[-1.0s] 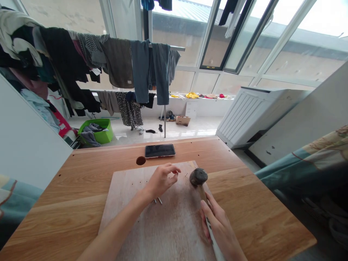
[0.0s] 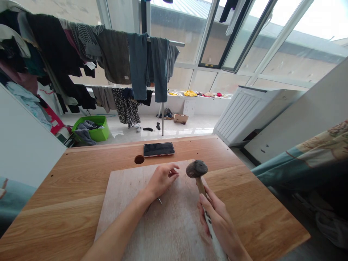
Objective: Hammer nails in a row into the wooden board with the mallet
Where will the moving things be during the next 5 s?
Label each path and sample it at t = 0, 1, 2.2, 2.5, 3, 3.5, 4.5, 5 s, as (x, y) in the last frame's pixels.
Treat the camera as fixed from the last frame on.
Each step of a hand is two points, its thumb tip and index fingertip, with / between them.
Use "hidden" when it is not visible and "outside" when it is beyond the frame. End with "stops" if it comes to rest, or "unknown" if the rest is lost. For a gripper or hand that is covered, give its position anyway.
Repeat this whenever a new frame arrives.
rubber mallet: (204, 199) (205, 211) (204, 210) (204, 209) (183, 198) (185, 201) (191, 207) (190, 207)
steel nail: hidden hidden hidden hidden hidden hidden (160, 188) (159, 177)
left hand: (178, 175)/(180, 171) (156, 205)/(164, 208) (168, 176)/(175, 173) (168, 177)/(172, 171) (167, 177)/(172, 172) (168, 178)/(171, 167) (159, 189)/(164, 192) (161, 176)/(162, 178)
right hand: (198, 194)/(193, 191) (203, 214)/(200, 203) (204, 214)/(203, 203) (203, 212)/(199, 201) (179, 194)/(174, 189) (180, 197)/(175, 191) (187, 207)/(183, 199) (187, 207)/(183, 199)

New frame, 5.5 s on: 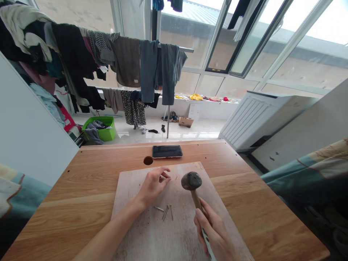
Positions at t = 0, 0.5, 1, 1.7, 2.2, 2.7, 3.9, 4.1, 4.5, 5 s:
rubber mallet: (198, 207) (185, 200) (187, 204) (197, 209) (197, 209) (189, 205) (196, 211) stops
steel nail: (159, 209) (159, 209) (159, 209) (159, 190) (160, 178) stops
left hand: (169, 178)/(171, 173) (168, 179)/(172, 173) (169, 180)/(171, 170) (165, 207)/(173, 205) (160, 178)/(163, 179) (160, 179)/(164, 175) (169, 206)/(175, 197) (182, 220)/(181, 211) (186, 219)/(183, 223) (165, 222)/(172, 224)
right hand: (194, 206)/(188, 199) (180, 197)/(175, 190) (184, 201)/(178, 193) (195, 210)/(188, 201) (195, 209)/(188, 201) (186, 202)/(180, 193) (194, 214)/(189, 204) (197, 216)/(190, 204) (195, 213)/(189, 203) (194, 213)/(188, 203)

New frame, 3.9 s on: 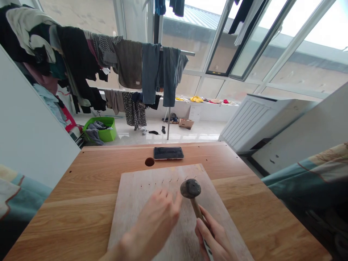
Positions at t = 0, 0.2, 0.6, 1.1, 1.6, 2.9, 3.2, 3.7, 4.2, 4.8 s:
rubber mallet: (198, 213) (199, 214) (198, 214) (198, 214) (198, 214) (170, 207) (189, 211) (210, 222) (205, 221) (177, 208)
steel nail: hidden hidden hidden hidden (180, 211) (180, 211) (180, 211) (167, 196) (155, 182) (149, 183)
left hand: (172, 208)/(177, 199) (184, 222)/(183, 214) (188, 222)/(185, 225) (167, 224)/(174, 226) (156, 182)/(159, 183) (152, 184)/(159, 178) (156, 184)/(159, 176) (185, 214)/(185, 212) (155, 183)/(159, 182) (147, 184)/(151, 178)
right hand: (196, 216)/(190, 206) (199, 218)/(192, 207) (197, 215)/(190, 205) (196, 215)/(190, 206) (195, 216)/(189, 206) (164, 204)/(160, 197) (186, 210)/(178, 202) (209, 223)/(201, 219) (202, 226)/(196, 213) (172, 206)/(165, 201)

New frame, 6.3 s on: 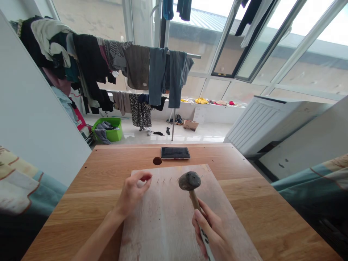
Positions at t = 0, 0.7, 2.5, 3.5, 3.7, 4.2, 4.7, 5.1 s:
rubber mallet: (197, 210) (170, 202) (209, 220) stops
pale wooden board: (181, 217) (181, 217) (220, 212) (184, 212) stops
steel nail: (158, 181) (158, 181) (158, 181) (158, 181) (158, 181) (163, 177) hidden hidden
left hand: (151, 180)/(153, 180) (148, 182)/(151, 176) (191, 256)/(191, 231) (141, 227)/(142, 211) (152, 190)/(152, 180) (163, 178)/(164, 176) (172, 176)/(173, 176) (178, 180)/(177, 173)
right hand: (195, 206)/(187, 201) (165, 198)/(159, 192) (276, 229)/(268, 213) (248, 221)/(242, 209) (216, 178)/(210, 173) (200, 173)/(192, 174) (188, 173)/(184, 178) (183, 179)/(180, 181)

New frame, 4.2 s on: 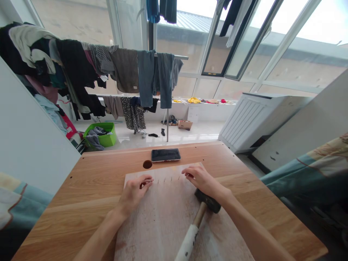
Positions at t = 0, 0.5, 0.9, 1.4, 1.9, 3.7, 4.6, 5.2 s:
rubber mallet: (197, 221) (197, 221) (197, 221) (197, 221) (197, 221) hidden (220, 218) (223, 202)
pale wooden board: (175, 215) (175, 215) (175, 215) (174, 217) (113, 231) (175, 216) stops
left hand: (152, 182)/(153, 181) (161, 180)/(162, 179) (167, 183)/(166, 177) (116, 239)/(119, 222) (33, 257)/(38, 244) (164, 208)/(170, 211) (195, 178)/(197, 179) (194, 178)/(197, 180)
right hand: (189, 175)/(182, 176) (178, 175)/(174, 181) (171, 182)/(168, 184) (226, 201)/(219, 193) (173, 215)/(168, 199) unknown

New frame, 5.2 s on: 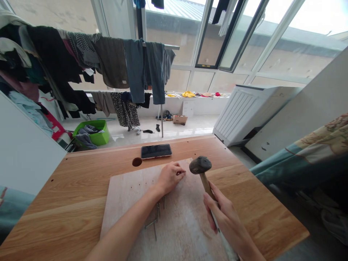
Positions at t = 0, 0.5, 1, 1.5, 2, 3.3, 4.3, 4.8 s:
rubber mallet: (210, 197) (203, 196) (210, 202) (208, 202) (208, 202) (208, 201) (197, 199) (201, 206)
left hand: (184, 174)/(188, 175) (184, 174)/(188, 176) (165, 191)/(168, 190) (165, 187)/(170, 189) (173, 177)/(183, 175) (176, 175)/(179, 170) (175, 176)/(178, 169) (170, 206)/(176, 194)
right hand: (204, 192)/(201, 180) (197, 191)/(196, 178) (205, 200)/(203, 188) (203, 199)/(203, 187) (203, 200)/(202, 187) (202, 198)/(201, 185) (190, 198)/(188, 185) (196, 205)/(194, 196)

